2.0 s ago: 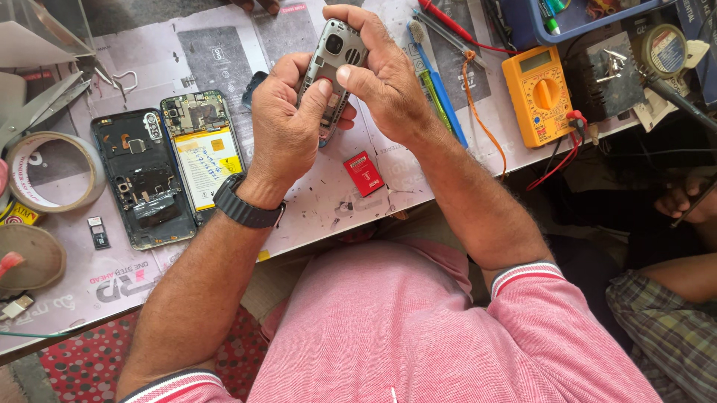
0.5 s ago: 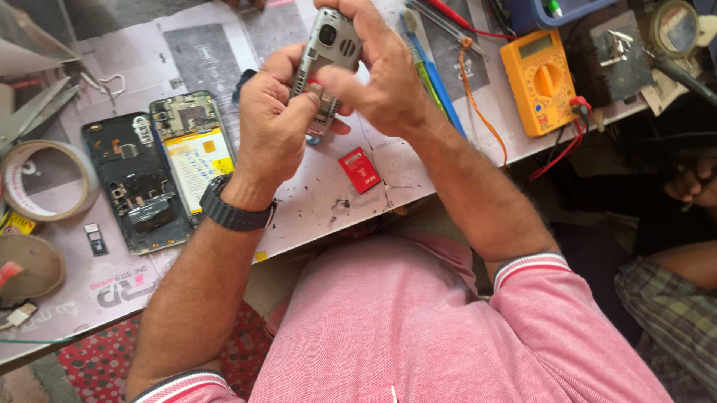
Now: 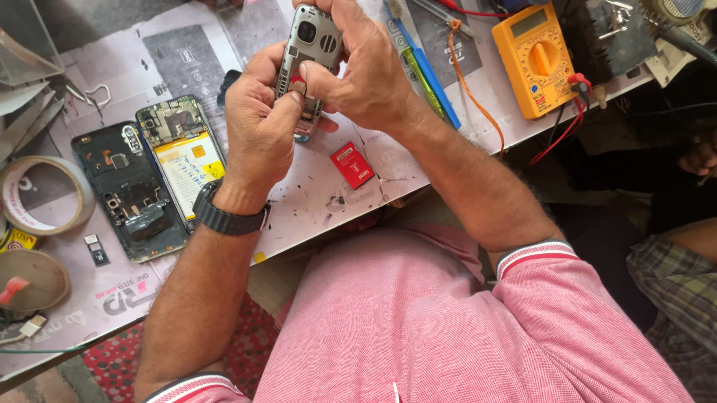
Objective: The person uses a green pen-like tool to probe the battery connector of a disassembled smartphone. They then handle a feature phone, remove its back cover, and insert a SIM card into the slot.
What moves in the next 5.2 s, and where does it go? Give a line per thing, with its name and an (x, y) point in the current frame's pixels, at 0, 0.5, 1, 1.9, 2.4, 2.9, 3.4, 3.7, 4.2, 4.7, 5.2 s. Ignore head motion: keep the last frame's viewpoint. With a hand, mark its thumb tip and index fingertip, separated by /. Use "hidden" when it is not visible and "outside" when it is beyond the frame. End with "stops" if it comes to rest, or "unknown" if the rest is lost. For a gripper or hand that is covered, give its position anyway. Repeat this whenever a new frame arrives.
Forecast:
feature phone: (307, 67) (324, 67) (341, 63) (349, 66) (349, 71) (348, 67) (327, 59) (326, 53) (318, 40) (336, 53) (340, 54)
red phone battery: (352, 166) (352, 166) (352, 166) (352, 166) (352, 166) (352, 166) (352, 166) (387, 177) (396, 91) (348, 61) (326, 93)
red SIM card: (298, 84) (316, 78) (332, 74) (338, 80) (337, 85) (337, 82) (325, 66) (317, 54) (314, 56) (329, 73) (330, 72)
left hand: (296, 88)/(308, 48) (299, 101)/(328, 42) (319, 95)/(347, 35) (330, 94)/(352, 37) (326, 101)/(352, 41) (334, 88)/(350, 35) (322, 51)/(330, 44) (301, 34)/(326, 36) (332, 58)/(330, 11) (245, 27)/(353, 24) (253, 28)/(356, 14)
right hand: (313, 69)/(309, 14) (339, 49)/outside (340, 86)/(346, 0) (346, 64)/(350, 5) (347, 70)/(349, 9) (345, 64)/(351, 6) (388, 117)/(393, 93) (388, 185)/(385, 148) (412, 62)/(390, 51) (380, 56)/(394, 22) (345, 82)/(352, 56)

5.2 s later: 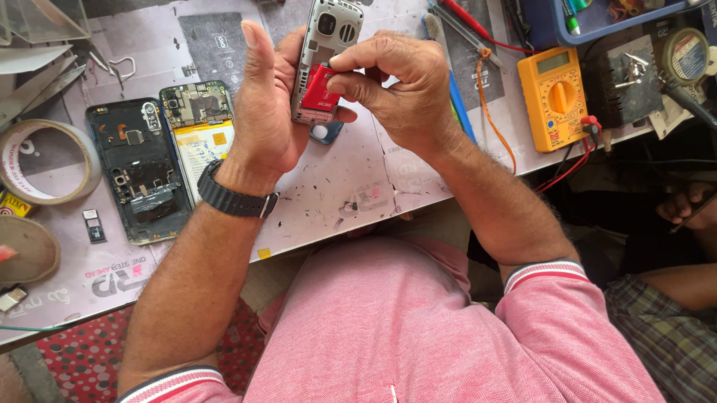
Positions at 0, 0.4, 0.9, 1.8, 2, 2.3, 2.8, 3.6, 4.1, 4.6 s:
feature phone: (325, 60) (324, 60) (326, 63) (287, 49) (288, 39) (299, 45) (313, 44) (312, 48) stops
red phone battery: (324, 88) (366, 35) (326, 88) (297, 65) hidden hidden hidden hidden hidden hidden
left hand: (239, 32)/(340, 23) (232, 31)/(340, 30) (242, 33)/(340, 30) (274, 43)/(289, 23) (285, 53)/(267, 15) (297, 64)/(275, 35) (303, 77)/(291, 36) stops
right hand: (330, 88)/(337, 63) (380, 33)/(395, 12) (331, 81)/(339, 61) (317, 79)/(340, 37) (315, 84)/(309, 58) (330, 76)/(316, 64) (343, 64)/(344, 59) (343, 67)/(342, 62) stops

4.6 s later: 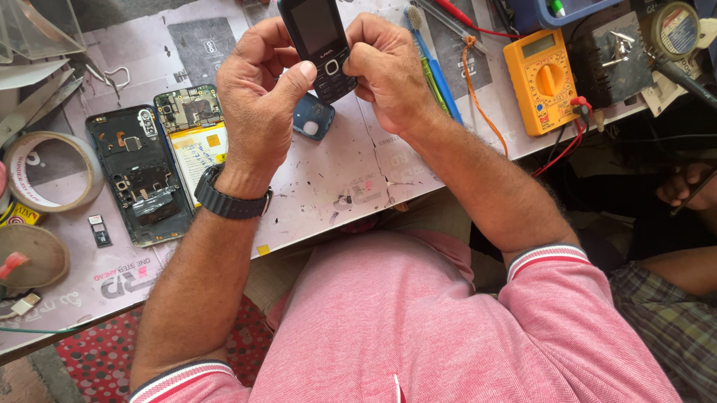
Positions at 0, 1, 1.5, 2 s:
feature phone: (318, 44) (318, 46) (292, 41) (238, 45)
blue phone back cover: (306, 115) (306, 115) (306, 115) (340, 66)
left hand: (309, 70)/(301, 27) (311, 72)/(303, 30) (294, 46)/(286, 26) (210, 7)/(231, 14)
right hand: (349, 62)/(351, 59) (351, 66)/(352, 62) (329, 78)/(325, 55) (368, 66)/(369, 60)

